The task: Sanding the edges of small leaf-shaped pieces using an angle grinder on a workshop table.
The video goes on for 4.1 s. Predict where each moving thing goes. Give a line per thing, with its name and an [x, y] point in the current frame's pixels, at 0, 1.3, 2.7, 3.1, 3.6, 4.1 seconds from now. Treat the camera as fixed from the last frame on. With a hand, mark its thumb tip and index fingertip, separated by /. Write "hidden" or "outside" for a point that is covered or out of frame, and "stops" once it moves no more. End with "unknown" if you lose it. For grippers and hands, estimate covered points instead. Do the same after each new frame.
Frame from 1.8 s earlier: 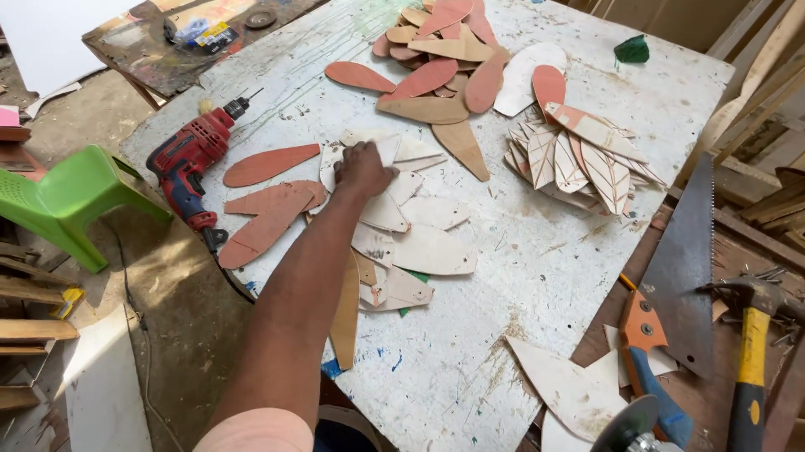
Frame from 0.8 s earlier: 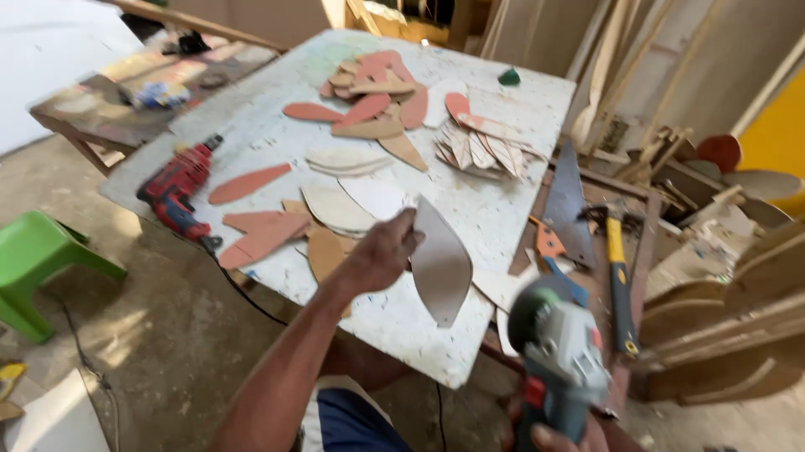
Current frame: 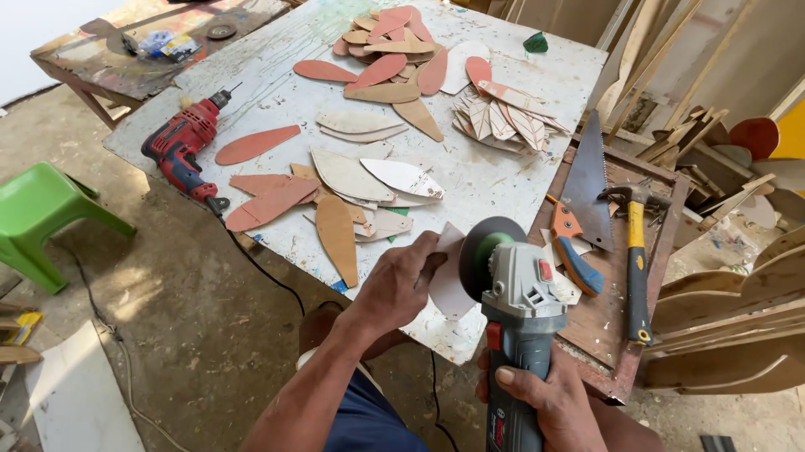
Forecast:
angle grinder: [518, 314] [522, 345] [499, 341] [470, 341] [499, 347] [507, 348]
white leaf-shaped wooden piece: [449, 274] [420, 284] [379, 292] [361, 290] [376, 293] [377, 278]
left hand: [428, 271]/[439, 252] [418, 302]/[423, 279] [356, 299]/[352, 280] [359, 297]/[361, 290] [355, 300]/[352, 296] [346, 281]/[340, 268]
right hand: [501, 366]/[492, 341] [506, 418]/[498, 373] [492, 379]/[481, 362] [467, 383]/[458, 369] [496, 374]/[486, 354] [508, 393]/[489, 375]

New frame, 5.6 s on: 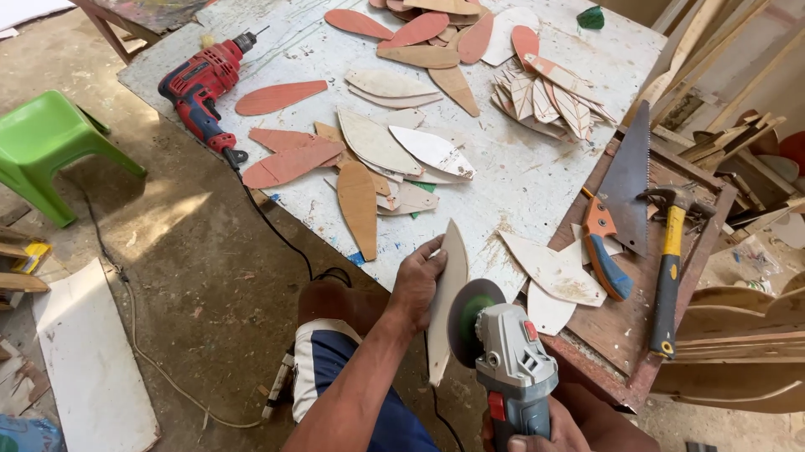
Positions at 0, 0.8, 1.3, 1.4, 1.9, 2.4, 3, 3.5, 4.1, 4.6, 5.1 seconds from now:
angle grinder: [513, 370] [556, 349] [531, 391] [524, 391] [534, 379] [573, 361] [594, 357] [586, 310] [523, 311] [499, 324] [494, 318]
white leaf-shaped wooden piece: [447, 299] [404, 369] [468, 283] [481, 273] [462, 342] [443, 386] [447, 283] [483, 250] [447, 254] [407, 261] [391, 262]
left hand: [444, 251]/[446, 235] [426, 315]/[463, 302] [489, 237]/[496, 254] [489, 236]/[498, 251] [494, 265]/[503, 273] [485, 331]/[497, 333] [444, 230]/[474, 216] [468, 245]/[480, 232] [441, 256]/[443, 251] [389, 258]/[391, 247] [381, 259]/[379, 262]
right hand: [472, 398]/[481, 335] [548, 387]/[530, 364] [453, 409]/[478, 394] [457, 410]/[488, 393] outside/[508, 410] [566, 409]/[540, 379] [572, 399]/[545, 393] [560, 372]/[532, 337] [505, 364]/[490, 337] [484, 366]/[476, 339] [482, 360]/[471, 330]

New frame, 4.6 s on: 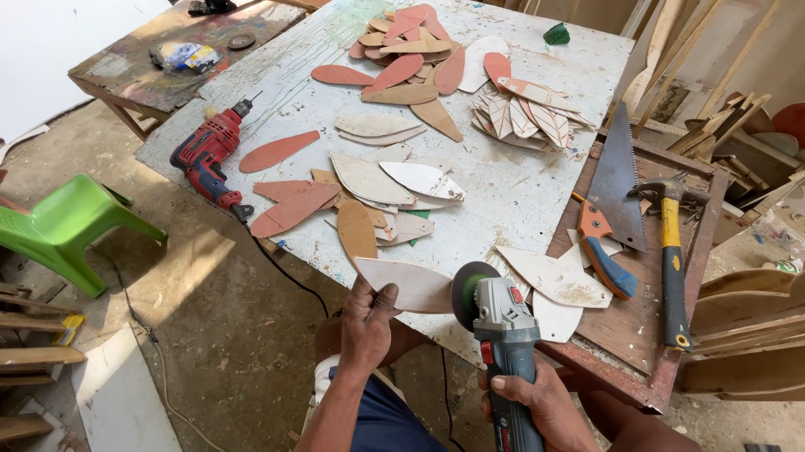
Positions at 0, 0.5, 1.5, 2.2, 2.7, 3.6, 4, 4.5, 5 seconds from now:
angle grinder: [504, 336] [497, 331] [532, 358] [542, 359] [530, 361] [558, 353] [542, 350] [542, 362] [531, 376]
white leaf-shaped wooden piece: [409, 286] [395, 289] [394, 268] [391, 271] [384, 279] [400, 260] [419, 273] [407, 273] [412, 283]
left hand: [391, 286]/[393, 275] [385, 288]/[384, 291] [366, 265]/[362, 261] [367, 266]/[357, 271] [360, 269]/[353, 240] [361, 259]/[364, 254] [382, 267]/[383, 257] [371, 263]/[368, 247] [398, 251]/[412, 243]
right hand: [494, 379]/[485, 354] [489, 373]/[479, 346] [524, 407]/[512, 384] [543, 408]/[517, 378] [533, 409]/[511, 389] [566, 399]/[532, 369] [546, 399]/[519, 362] [549, 411]/[516, 381] [539, 428]/[512, 384]

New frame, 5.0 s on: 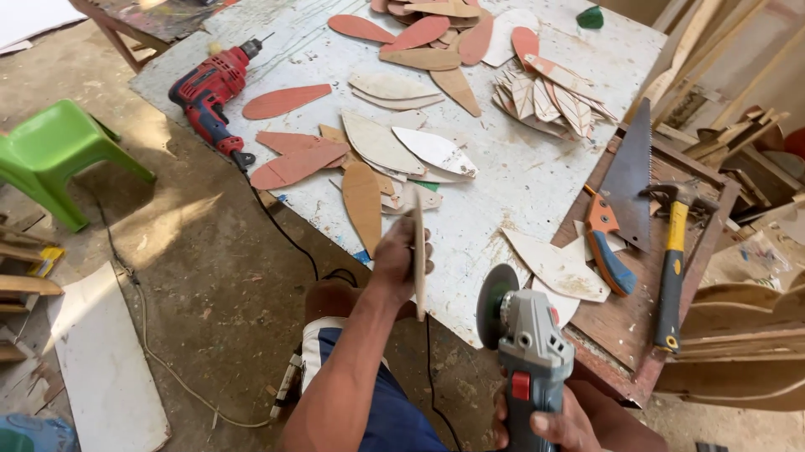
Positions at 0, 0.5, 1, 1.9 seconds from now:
angle grinder: [533, 358] [506, 362] [549, 346] [601, 368]
white leaf-shaped wooden piece: [419, 254] [467, 257] [444, 344] [474, 333]
left hand: [410, 219]/[424, 212] [464, 241]/[477, 241] [488, 285]/[501, 279] [454, 296]/[495, 282]
right hand: [538, 408]/[511, 363] [504, 422]/[484, 377] [545, 396]/[522, 370] [582, 400]/[569, 378]

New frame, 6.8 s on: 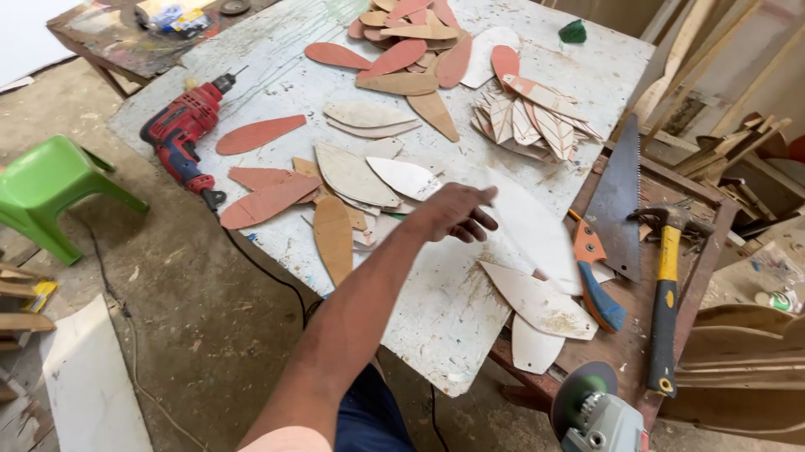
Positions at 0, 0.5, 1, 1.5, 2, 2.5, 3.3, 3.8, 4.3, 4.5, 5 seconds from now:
angle grinder: hidden hidden [595, 388] [507, 381] [519, 393] [528, 416] [494, 429] [511, 429] [539, 396] [553, 401] [487, 389]
white leaf-shaped wooden piece: [533, 231] [550, 249] stops
white leaf-shaped wooden piece with stained tip: [405, 177] [402, 200] [460, 279] [428, 331] [421, 299] [398, 281] [429, 324] [424, 387] [406, 376] [420, 304] [398, 320]
left hand: [490, 191]/[484, 202] [419, 204]/[432, 163] [446, 263]/[456, 253] [424, 317]/[434, 310] [406, 294]/[408, 281] [370, 273]/[369, 261] [419, 286]/[425, 275] [433, 342]/[447, 326] [401, 331]/[420, 328] [406, 290]/[404, 275] [404, 322]/[403, 322]

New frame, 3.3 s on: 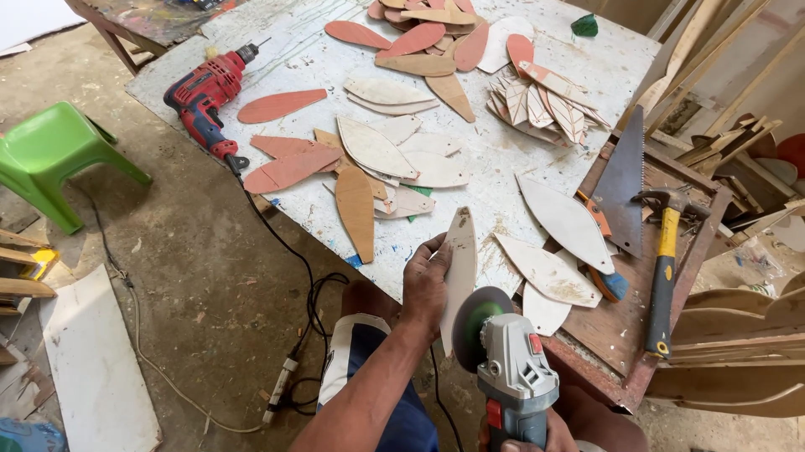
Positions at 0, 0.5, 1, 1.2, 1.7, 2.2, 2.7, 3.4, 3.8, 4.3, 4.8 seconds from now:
angle grinder: [513, 377] [529, 376] [555, 348] [568, 353] [518, 329] [551, 352] [537, 338] [537, 346] [529, 350] [523, 348] [537, 336]
white leaf-shaped wooden piece with stained tip: [458, 279] [454, 333] [439, 321] [456, 255] [437, 266] [452, 255] [454, 276] [447, 257] [436, 245] [428, 231] [440, 278]
left hand: [448, 245]/[451, 238] [462, 294]/[472, 284] [434, 282]/[448, 284] [440, 245]/[437, 231] [439, 272]/[437, 272] [417, 264]/[443, 248] [421, 272]/[445, 266] [432, 268]/[449, 261] [430, 259]/[444, 258] [430, 259]/[435, 257] [432, 268]/[427, 267]
right hand: [504, 442]/[486, 399] [524, 436]/[504, 401] [547, 388]/[518, 387] [559, 399]/[527, 396] [511, 384]/[488, 362] [544, 397]/[514, 365] [534, 393]/[504, 378] [538, 410]/[504, 388] [527, 405]/[495, 401] [518, 399]/[496, 392] [526, 374]/[505, 371]

